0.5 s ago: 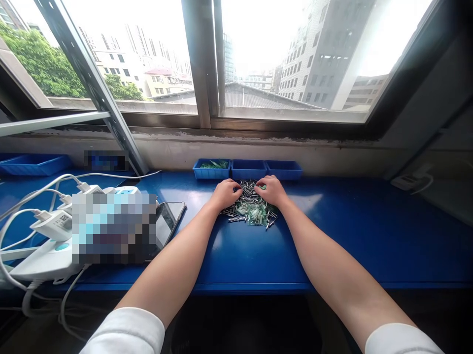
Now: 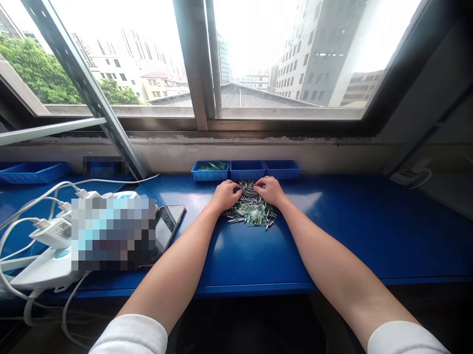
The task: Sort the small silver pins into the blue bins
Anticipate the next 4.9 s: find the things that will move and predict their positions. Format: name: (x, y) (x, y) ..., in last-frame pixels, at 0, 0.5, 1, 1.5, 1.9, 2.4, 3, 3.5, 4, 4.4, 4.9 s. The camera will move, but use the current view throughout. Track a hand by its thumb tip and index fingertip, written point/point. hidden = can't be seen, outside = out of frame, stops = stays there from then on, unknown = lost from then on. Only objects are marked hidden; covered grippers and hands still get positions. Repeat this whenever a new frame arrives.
small silver pin: hidden (249, 184) (245, 183) (271, 164) hidden hidden hidden hidden hidden hidden hidden
small silver pin: hidden hidden hidden hidden hidden hidden (254, 180) (250, 182) (250, 174) (272, 163) hidden
left hand: (242, 190)/(242, 190) (246, 186)/(249, 187) (239, 185)/(243, 186) (228, 182)/(230, 176) (229, 181)/(230, 174) (239, 184)/(233, 174) (242, 184)/(241, 174) (246, 185)/(249, 187) (243, 183)/(240, 176) (234, 183)/(231, 179) (236, 185)/(235, 182)
right hand: (256, 186)/(255, 188) (251, 184)/(252, 185) (250, 188)/(247, 183) (269, 178)/(272, 167) (272, 179)/(279, 163) (255, 188)/(252, 185) (254, 178)/(250, 179) (250, 177)/(251, 179) (255, 177)/(253, 176) (260, 179)/(269, 166) (262, 180)/(271, 167)

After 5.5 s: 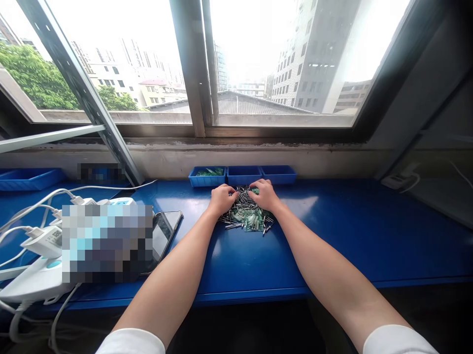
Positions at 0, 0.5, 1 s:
left hand: (238, 192)/(238, 195) (235, 182)/(235, 187) (237, 185)/(237, 187)

